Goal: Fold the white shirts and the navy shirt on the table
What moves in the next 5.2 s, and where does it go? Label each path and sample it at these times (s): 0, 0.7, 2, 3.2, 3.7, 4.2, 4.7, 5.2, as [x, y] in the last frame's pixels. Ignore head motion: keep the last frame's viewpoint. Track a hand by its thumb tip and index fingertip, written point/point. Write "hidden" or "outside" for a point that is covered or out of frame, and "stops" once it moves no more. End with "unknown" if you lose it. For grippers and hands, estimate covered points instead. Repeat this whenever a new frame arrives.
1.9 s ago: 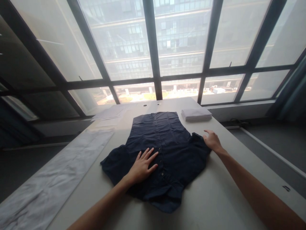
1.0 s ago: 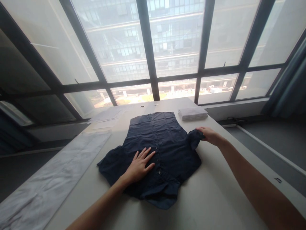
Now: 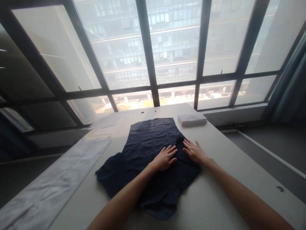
right hand: [183, 148]/[182, 142] [186, 144]/[184, 137] [179, 144]/[177, 138] [184, 141]/[182, 135] [180, 146]/[178, 140] [183, 140]/[181, 132] [189, 137]/[186, 133] [193, 134]/[189, 131]

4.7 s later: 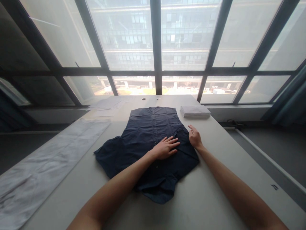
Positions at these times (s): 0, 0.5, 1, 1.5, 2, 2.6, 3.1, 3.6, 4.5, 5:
right hand: [190, 130]/[187, 125] [195, 127]/[191, 124] [201, 124]/[192, 127] [198, 124]/[188, 126] [197, 127]/[194, 124] [189, 131]/[184, 128] [199, 128]/[197, 124] [195, 125]/[184, 125] [201, 125]/[191, 123] [210, 129]/[201, 124]

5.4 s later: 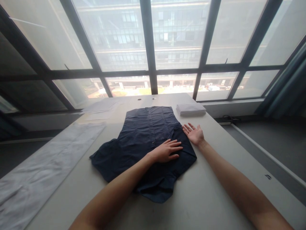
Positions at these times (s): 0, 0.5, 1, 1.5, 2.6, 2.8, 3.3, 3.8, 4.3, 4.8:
left hand: [179, 157]/[185, 149] [179, 157]/[184, 149] [179, 157]/[185, 149] [179, 157]/[185, 148] [174, 148]/[176, 141] unknown
right hand: [198, 125]/[189, 122] [197, 123]/[187, 121] [202, 123]/[193, 121] [197, 123]/[189, 121] [200, 123]/[192, 121] [198, 123]/[189, 121] [202, 124]/[194, 121] [194, 122]/[181, 122] [202, 123]/[192, 120] [193, 124]/[184, 124]

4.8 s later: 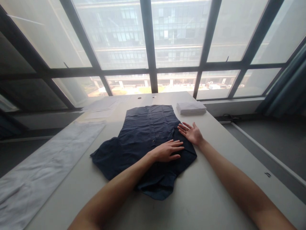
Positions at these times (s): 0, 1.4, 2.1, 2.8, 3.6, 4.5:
left hand: [180, 157]/[186, 149] [179, 158]/[186, 150] [172, 145]/[174, 145] [100, 155]/[99, 154] [113, 145]/[115, 137] [138, 144]/[133, 136]
right hand: [193, 122]/[184, 122] [184, 125]/[181, 125] [172, 138]/[172, 131] [174, 138]/[174, 132] stops

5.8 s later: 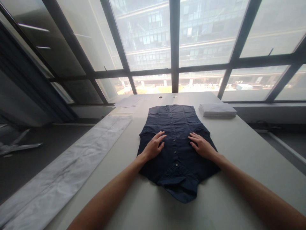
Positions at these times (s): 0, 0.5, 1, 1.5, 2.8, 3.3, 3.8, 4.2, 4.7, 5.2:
left hand: [164, 142]/[168, 136] [153, 132]/[156, 131] [153, 132]/[156, 132] [152, 131]/[159, 132] [160, 140]/[158, 133] [160, 140]/[158, 132] unknown
right hand: [191, 142]/[187, 137] [194, 137]/[189, 134] [225, 128]/[204, 124] [223, 127]/[207, 126] [199, 135]/[198, 128] [196, 139]/[196, 132] [196, 139]/[195, 132] [196, 139]/[195, 132] [196, 139]/[195, 132] [196, 140]/[191, 137]

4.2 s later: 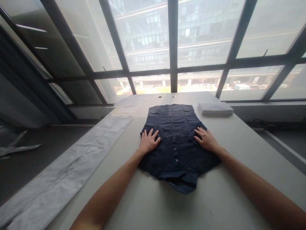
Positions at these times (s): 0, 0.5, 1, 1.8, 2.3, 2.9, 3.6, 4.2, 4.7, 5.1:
left hand: [160, 138]/[158, 131] [160, 138]/[158, 129] [165, 143]/[168, 136] [160, 185]/[173, 169] [164, 167]/[167, 153] [164, 166]/[174, 158] [166, 168]/[173, 154] [173, 175]/[178, 160] unknown
right hand: [195, 137]/[194, 130] [195, 137]/[194, 130] [195, 137]/[190, 134] [200, 179]/[189, 169] [193, 168]/[197, 170] [192, 166]/[193, 167] [187, 186]/[177, 165] [189, 189]/[177, 168] [187, 169]/[181, 166] [185, 187]/[174, 168]

